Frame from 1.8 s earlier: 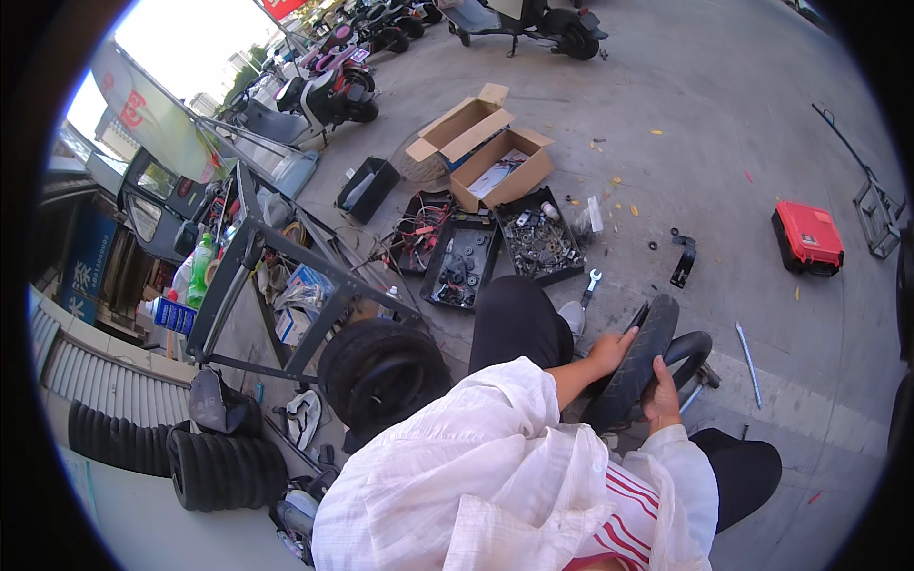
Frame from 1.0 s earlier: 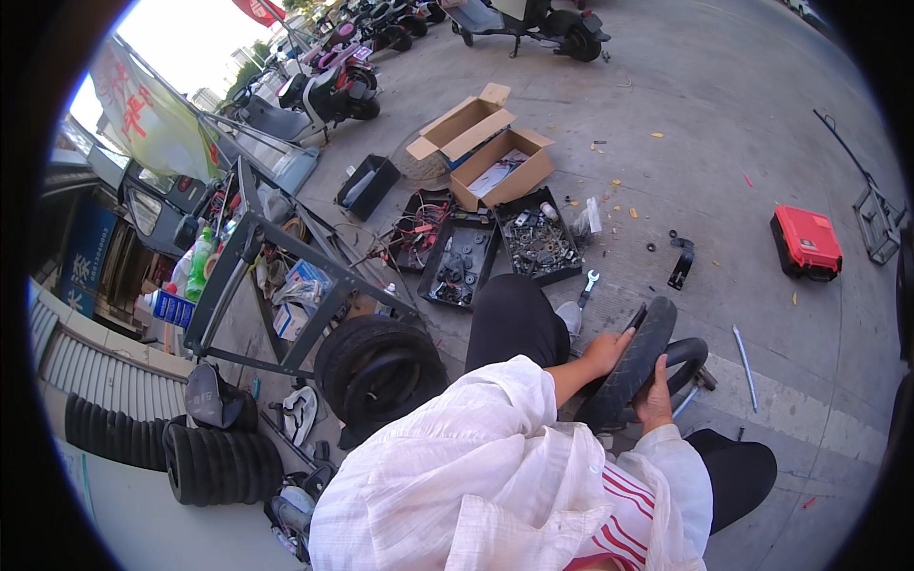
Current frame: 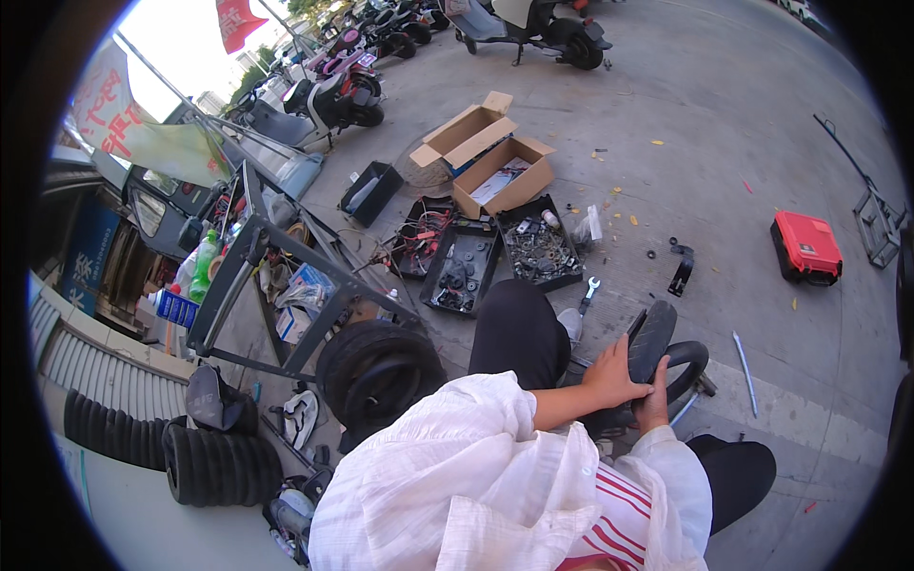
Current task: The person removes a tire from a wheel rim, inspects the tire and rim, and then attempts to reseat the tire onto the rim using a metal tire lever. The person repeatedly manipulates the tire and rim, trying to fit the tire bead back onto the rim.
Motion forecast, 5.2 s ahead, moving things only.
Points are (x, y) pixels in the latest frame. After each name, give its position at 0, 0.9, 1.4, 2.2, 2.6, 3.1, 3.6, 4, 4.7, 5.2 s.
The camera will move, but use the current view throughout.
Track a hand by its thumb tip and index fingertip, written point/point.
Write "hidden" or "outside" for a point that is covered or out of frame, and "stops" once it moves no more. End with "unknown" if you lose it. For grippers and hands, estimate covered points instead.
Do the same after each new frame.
scooter wheel with black tire: (643, 357) (662, 351) (659, 352) (656, 342) (654, 340) (661, 351) (667, 349) (669, 353) (660, 349) (658, 343)
black rubber inner tube: (690, 357) (734, 404) (728, 408) (732, 398) (737, 400) (752, 415) (772, 451) (785, 481) (786, 470) (754, 422)
left hand: (648, 389)/(621, 334) (666, 375)/(661, 333) (683, 364)/(666, 323) (670, 340)/(647, 317) (656, 340)/(639, 310) (676, 344)/(671, 304) (696, 331)/(673, 296) (702, 335)/(676, 302) (651, 346)/(679, 298) (630, 316)/(671, 285)
right hand: (670, 357)/(641, 349) (689, 365)/(658, 359) (684, 363)/(659, 361) (650, 372)/(648, 379) (672, 359)/(696, 350) (631, 350)/(638, 349) (652, 375)/(654, 374) (657, 393)/(658, 392) (696, 374)/(702, 368) (654, 347)/(650, 348)

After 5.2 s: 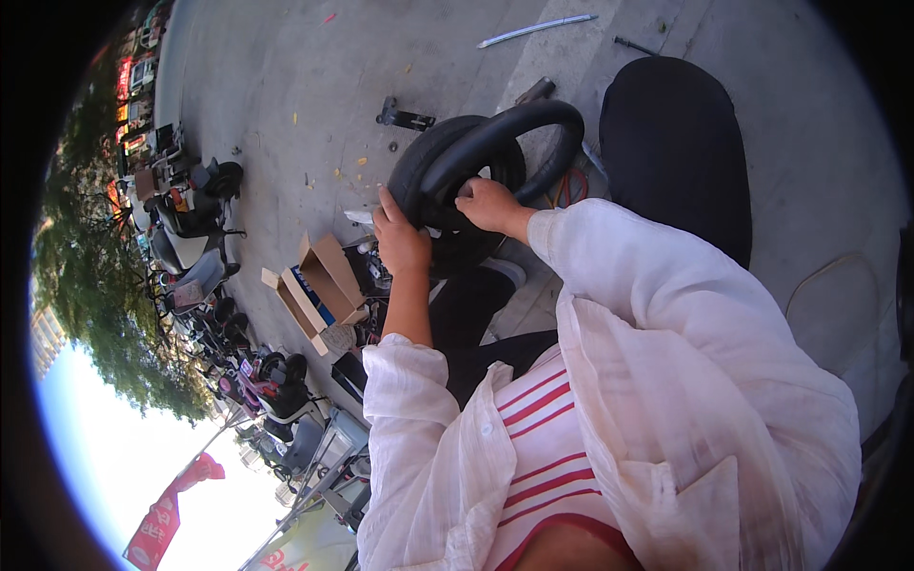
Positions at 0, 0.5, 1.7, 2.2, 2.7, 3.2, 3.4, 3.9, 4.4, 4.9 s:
scooter wheel with black tire: (454, 193) (457, 184) (499, 165) (477, 186) (477, 190) (474, 174) stops
black rubber inner tube: (500, 140) (490, 124) (364, 230) (369, 301) (372, 305) (341, 303) (341, 303) (392, 152) (409, 137) (409, 139)
left hand: (420, 230)/(379, 190) (423, 230)/(373, 193) (466, 199)/(435, 203) (424, 223)/(426, 223) (418, 238)/(426, 236) (438, 246)/(439, 244) (451, 229)/(449, 231) (457, 208)/(430, 211) (458, 207)/(423, 210) (453, 210)/(421, 209)
right hand: (455, 202)/(462, 199) (458, 231)/(467, 228) (699, 169)/(668, 167) outside/(687, 559) outside (284, 443)/(298, 414) (298, 263)/(310, 265) (459, 190)/(457, 191) stops

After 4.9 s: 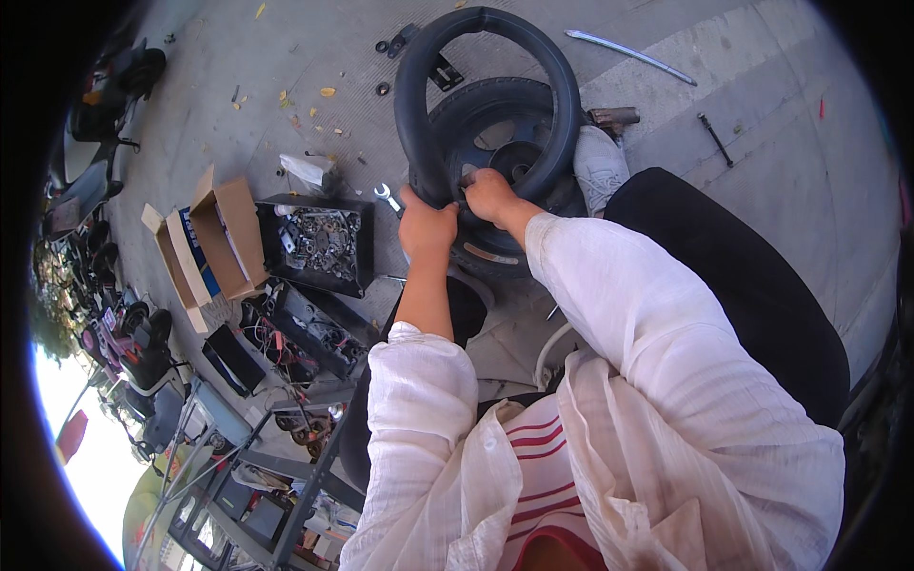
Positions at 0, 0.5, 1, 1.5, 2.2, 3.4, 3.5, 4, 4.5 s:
black rubber inner tube: (487, 100) (478, 117) (474, 123) (467, 126) (467, 131) (467, 135) (464, 139) (463, 143) (447, 160)
long metal tire lever: (633, 53) (633, 53) (633, 53) (633, 53) (633, 53) (634, 56) (633, 57) (648, 88) (542, 139)
left hand: (454, 207)/(404, 189) (462, 228)/(410, 214) (460, 240)/(409, 225) (458, 237)/(411, 221) (462, 236)/(413, 218) (462, 242)/(418, 219) (460, 245)/(415, 225) (461, 235)/(418, 219) (470, 211)/(426, 213)
right hand: (468, 188)/(460, 184) (473, 213)/(470, 209) (470, 216)/(469, 217) (471, 208)/(464, 213) (468, 217)/(462, 206) (642, 66)/(646, 55) (648, 78)/(652, 67) (646, 92)/(648, 97) (522, 108)/(500, 107)

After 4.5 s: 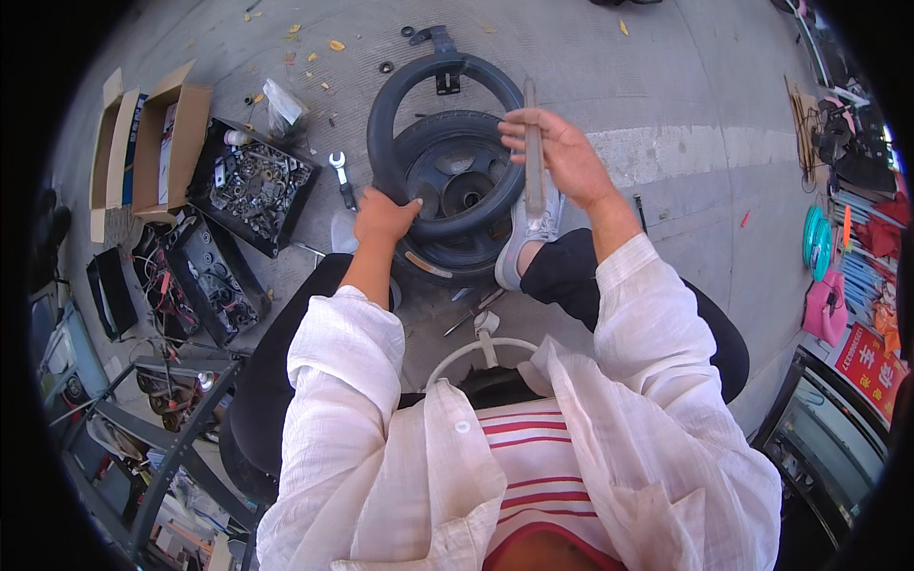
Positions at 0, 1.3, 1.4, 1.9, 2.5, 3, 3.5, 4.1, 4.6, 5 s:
black rubber inner tube: (446, 140) (447, 137) (447, 136) (436, 118) (442, 134) (453, 133) (469, 128) (496, 133) (565, 153) (658, 332)
long metal tire lever: (534, 154) (444, 214) (439, 200) (368, 197) (425, 192) (462, 225) (437, 151) (427, 206) (591, 32) (898, 315)
left hand: (416, 204)/(372, 193) (396, 203)/(375, 185) (396, 203)/(376, 184) (397, 204)/(377, 183) (399, 212)/(371, 187) (415, 221)/(368, 195) (417, 224)/(377, 202) (418, 215)/(365, 183) (408, 124)/(435, 108) (567, 290)/(524, 14)
right hand: (528, 126)/(507, 118) (465, 235)/(456, 220) (466, 214)/(453, 199) (396, 190)/(395, 185) (444, 197)/(424, 191) (471, 235)/(457, 216) (455, 177)/(483, 186) (459, 216)/(464, 204) (590, 135)/(591, 126) (849, 293)/(822, 269)

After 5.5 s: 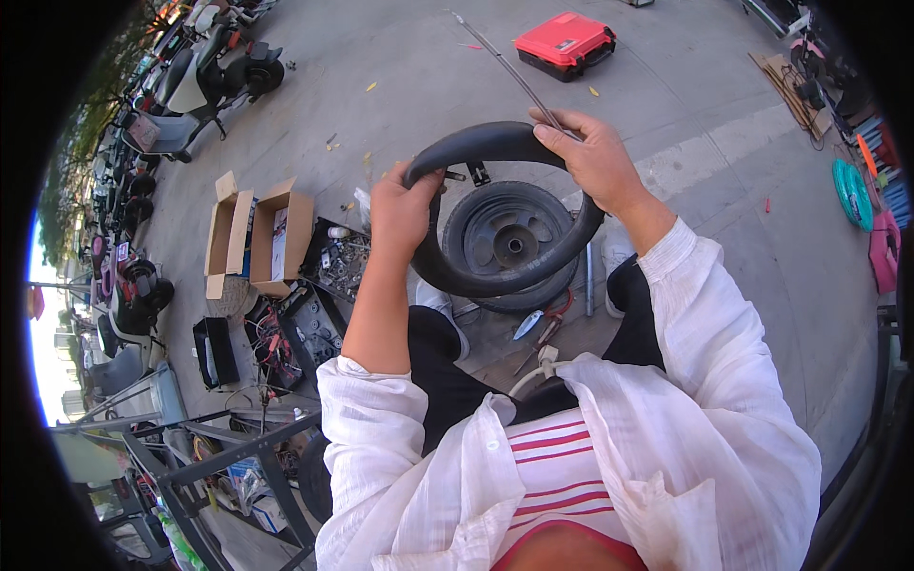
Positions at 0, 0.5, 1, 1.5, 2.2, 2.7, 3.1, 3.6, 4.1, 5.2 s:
black rubber inner tube: (504, 207) (506, 187) (515, 148) (525, 157) (516, 166) (509, 169) (508, 170) (512, 166) (521, 173) (520, 172)
long metal tire lever: (523, 84) (534, 66) (506, 102) (519, 115) (514, 120) (512, 119) (510, 119) (511, 117) (503, 119) (498, 121)
left hand: (440, 172)/(441, 171) (424, 151)/(430, 157) (459, 142)/(467, 138) (486, 134)/(491, 128) (485, 138)/(491, 134) (486, 143)/(490, 139) (486, 142)/(489, 139) (487, 146)/(488, 142) (477, 153)/(487, 156) (476, 153)/(486, 159)
right hand: (538, 127)/(535, 121) (548, 111)/(550, 107) (501, 144)/(488, 140) (508, 141)/(495, 136) (505, 147)/(494, 140) (503, 150)/(493, 144) (502, 149)/(492, 144) (502, 153)/(493, 146) (497, 158)/(489, 153) (496, 159)/(486, 159)

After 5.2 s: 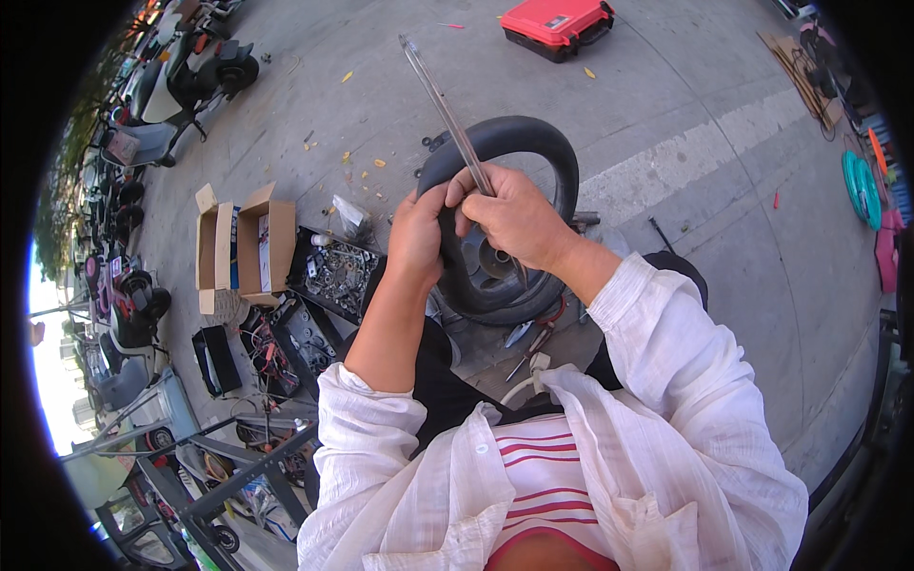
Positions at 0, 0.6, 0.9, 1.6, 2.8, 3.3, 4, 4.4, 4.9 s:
black rubber inner tube: (497, 211) (447, 200) (443, 189) (441, 204) (418, 224) (418, 221) (422, 206) (411, 207) (426, 206)
long metal tire lever: (467, 153) (444, 154) (440, 160) (433, 182) (430, 170) (427, 165) (481, 99) (408, 149) (411, 149)
left hand: (446, 185)/(457, 192) (421, 165)/(402, 152) (401, 153)/(391, 136) (363, 151)/(396, 162) (319, 168)/(353, 161) (320, 165)/(356, 158) (319, 166)/(339, 157) (375, 147)/(391, 136) (370, 148)/(393, 139)
right hand: (465, 202)/(453, 202) (465, 194)/(463, 179) (464, 201)/(466, 181) (464, 207)/(464, 187) (496, 184)/(501, 168) (497, 179)/(504, 165) (528, 142)/(524, 166) (485, 192)/(485, 208) (480, 183)/(483, 196)

